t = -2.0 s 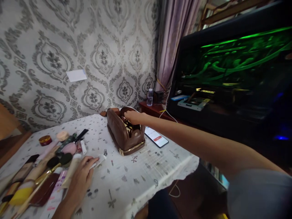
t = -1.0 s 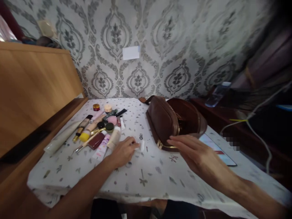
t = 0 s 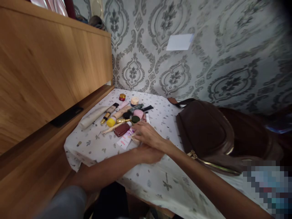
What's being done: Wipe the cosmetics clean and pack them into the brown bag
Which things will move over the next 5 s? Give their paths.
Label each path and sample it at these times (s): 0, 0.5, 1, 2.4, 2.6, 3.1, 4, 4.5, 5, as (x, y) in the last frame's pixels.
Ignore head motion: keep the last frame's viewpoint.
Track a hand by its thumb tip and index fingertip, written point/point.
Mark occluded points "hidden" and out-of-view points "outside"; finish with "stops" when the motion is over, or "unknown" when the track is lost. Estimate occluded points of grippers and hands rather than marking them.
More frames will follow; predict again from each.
white wipe: hidden hidden hidden (157, 140) (138, 114) (145, 120) (159, 133) (153, 133) (148, 133)
foundation bottle with black cap: (111, 109) (111, 109) (111, 109) (111, 109) (111, 109) (115, 106) (169, 129) (161, 143) (156, 135)
cream tube with white cap: (136, 137) (143, 132) (148, 129) (148, 129) (148, 129) (148, 129) hidden hidden hidden
right hand: (135, 134)/(131, 130) (149, 123)/(142, 119) (153, 126)/(150, 125) (153, 126)/(152, 128) (154, 126)/(152, 128) (154, 126)/(152, 128) (174, 127)/(165, 129) (164, 132)/(157, 139) (159, 139)/(153, 140)

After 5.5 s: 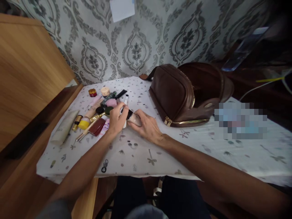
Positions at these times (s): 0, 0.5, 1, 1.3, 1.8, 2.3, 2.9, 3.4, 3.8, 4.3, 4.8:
white wipe: (124, 119) (121, 118) (123, 123) (120, 122) (124, 125) (123, 124) (122, 122) (132, 108) (124, 125) (137, 124) (125, 110)
foundation bottle with black cap: (133, 118) (130, 115) (131, 119) (127, 119) (130, 120) (138, 118) (130, 115) (130, 116) (130, 118) (141, 107) (134, 123)
left hand: (127, 106)/(127, 111) (113, 99)/(120, 103) (126, 102)/(128, 112) (119, 100)/(125, 112) (124, 103)/(128, 114) (133, 111)/(135, 112) (119, 101)/(128, 110) (134, 112)/(135, 111) (118, 100)/(129, 105) (135, 116)/(133, 102) (119, 104)/(120, 99)
right hand: (130, 122)/(133, 117) (127, 124)/(131, 115) (129, 125)/(128, 120) (126, 123)/(125, 119) (127, 125)/(128, 122) (128, 120)/(130, 118) (132, 119)/(129, 112) (132, 118)/(130, 114) (129, 116)/(129, 121) (142, 102)/(141, 105) (131, 113)/(129, 116)

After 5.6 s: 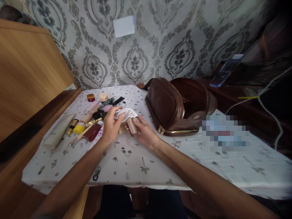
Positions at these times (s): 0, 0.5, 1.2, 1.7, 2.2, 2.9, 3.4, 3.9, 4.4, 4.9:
white wipe: (127, 114) (136, 125) (129, 121) (123, 117) (141, 133) (128, 120) (125, 117) (142, 133) (133, 125) (121, 118)
foundation bottle with black cap: (131, 125) (135, 118) (134, 124) (133, 126) (136, 118) (135, 123) (134, 127) (138, 116) (137, 121) (126, 130)
left hand: (123, 113)/(123, 111) (129, 127)/(136, 128) (130, 120)/(129, 121) (123, 115)/(123, 113) (142, 133)/(145, 135) (129, 119)/(130, 119) (123, 115)/(124, 114) (142, 133)/(145, 134) (134, 124)/(135, 124) (121, 111)/(121, 113)
right hand: (130, 118)/(132, 116) (136, 114)/(137, 117) (134, 114)/(133, 117) (131, 119)/(130, 119) (136, 114)/(137, 117) (133, 116)/(134, 117) (131, 116)/(130, 120) (138, 113)/(137, 117) (135, 113)/(135, 117) (123, 130)/(122, 129)

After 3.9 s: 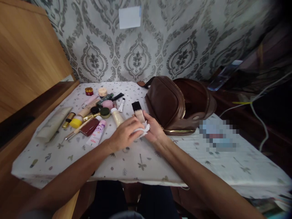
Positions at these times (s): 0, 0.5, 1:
white wipe: (143, 130) (134, 122) (121, 114)
foundation bottle with black cap: (139, 113) (137, 118) (127, 126)
left hand: (143, 130)/(145, 131) (135, 120)/(135, 120) (123, 107)/(122, 109)
right hand: (139, 110)/(138, 114) (136, 110)/(136, 114) (123, 126)/(123, 125)

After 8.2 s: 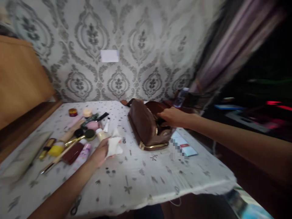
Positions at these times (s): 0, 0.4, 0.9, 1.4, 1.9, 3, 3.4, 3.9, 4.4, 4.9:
white wipe: hidden (115, 140) (37, 136) (70, 152) (71, 160) (98, 147) (115, 144) (100, 151) (102, 149) (105, 146)
dark red bottle with white cap: (73, 153) (73, 153) (73, 153) (72, 151) (71, 150) (106, 149) (114, 148) (110, 149) (108, 145) (116, 144)
right hand: (163, 124)/(159, 119) (137, 117)/(142, 121) (95, 155)/(96, 160) (77, 147)/(79, 143) (77, 139)/(78, 142) (110, 152)/(111, 147) (115, 150)/(118, 147) (117, 150)/(119, 148) (116, 149)/(121, 148) (123, 141)/(126, 143)

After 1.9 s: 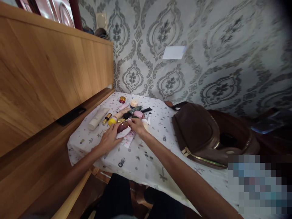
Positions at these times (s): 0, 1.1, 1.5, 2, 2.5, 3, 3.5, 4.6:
white wipe: (123, 133) (144, 133) (162, 137) (145, 137) (149, 136) (153, 134) (148, 131) (148, 138)
dark red bottle with white cap: (123, 126) (153, 138) (160, 140) (156, 139) (157, 135) (164, 137) (160, 135) (163, 137)
left hand: (122, 136)/(122, 124) (149, 122)/(150, 127) (162, 139)/(160, 137) (149, 126)/(152, 124) (165, 142)/(175, 137) (161, 132)/(160, 130) (154, 122)/(153, 130) (162, 129)/(162, 135)
right hand: (128, 120)/(127, 123) (161, 140)/(160, 137) (163, 141)/(164, 141) (167, 142)/(167, 141) (166, 141)/(168, 143) (175, 138)/(174, 141) (168, 139)/(168, 140) (178, 143)/(176, 140)

